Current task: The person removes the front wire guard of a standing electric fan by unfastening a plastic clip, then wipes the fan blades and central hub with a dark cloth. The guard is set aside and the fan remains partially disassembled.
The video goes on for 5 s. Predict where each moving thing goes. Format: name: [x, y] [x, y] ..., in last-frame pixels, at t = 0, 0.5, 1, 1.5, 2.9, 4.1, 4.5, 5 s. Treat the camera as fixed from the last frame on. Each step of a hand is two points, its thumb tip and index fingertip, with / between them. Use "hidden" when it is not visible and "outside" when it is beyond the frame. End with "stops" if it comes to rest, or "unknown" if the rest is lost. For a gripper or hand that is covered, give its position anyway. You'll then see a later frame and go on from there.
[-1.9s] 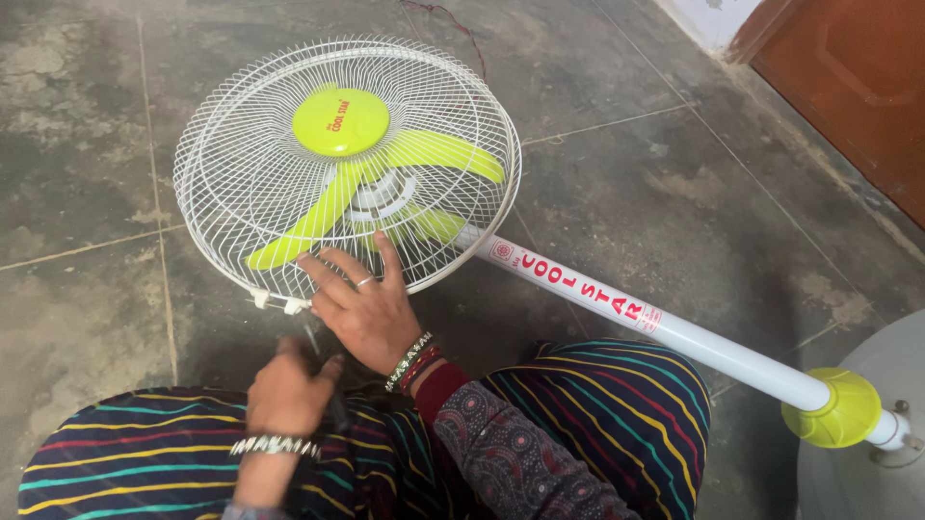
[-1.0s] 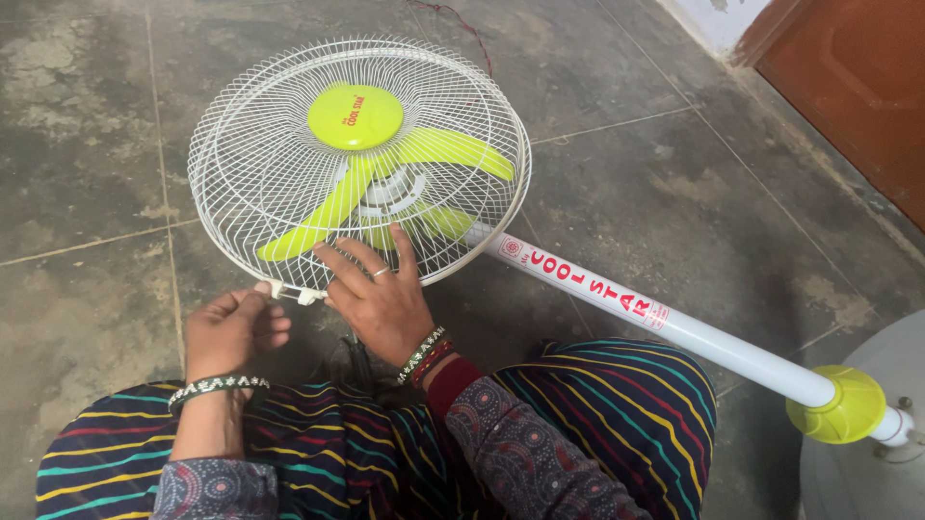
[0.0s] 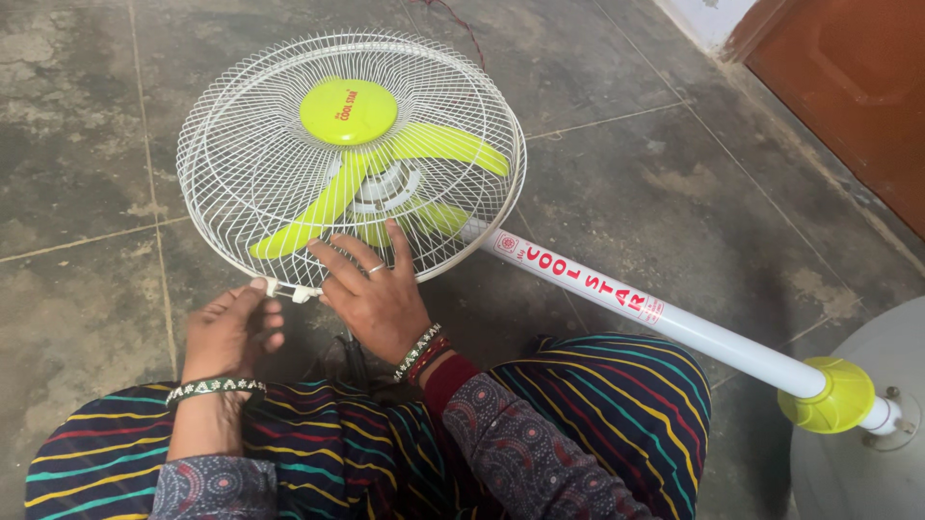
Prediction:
left hand: [260, 283]/[266, 292] [265, 292]/[274, 291] [273, 294]/[283, 296] [294, 300]/[277, 293] [304, 297]/[264, 284] [256, 279]/[266, 294] stops

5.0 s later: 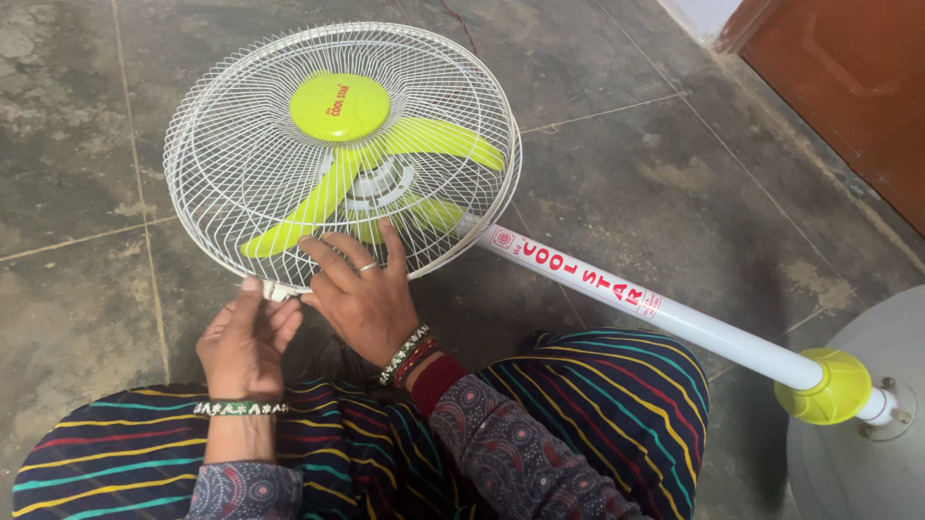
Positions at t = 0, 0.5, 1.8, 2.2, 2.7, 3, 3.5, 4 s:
left hand: [250, 284]/[261, 291] [245, 284]/[255, 291] [237, 290]/[250, 295] [245, 296]/[253, 295] [229, 292]/[236, 290] [239, 288]/[245, 289] stops
right hand: [307, 299]/[323, 289] [308, 298]/[325, 287] [307, 300]/[326, 293] [308, 300]/[324, 291] [304, 301]/[322, 290] [306, 304]/[324, 293] [304, 296]/[290, 270] [296, 295]/[298, 284]

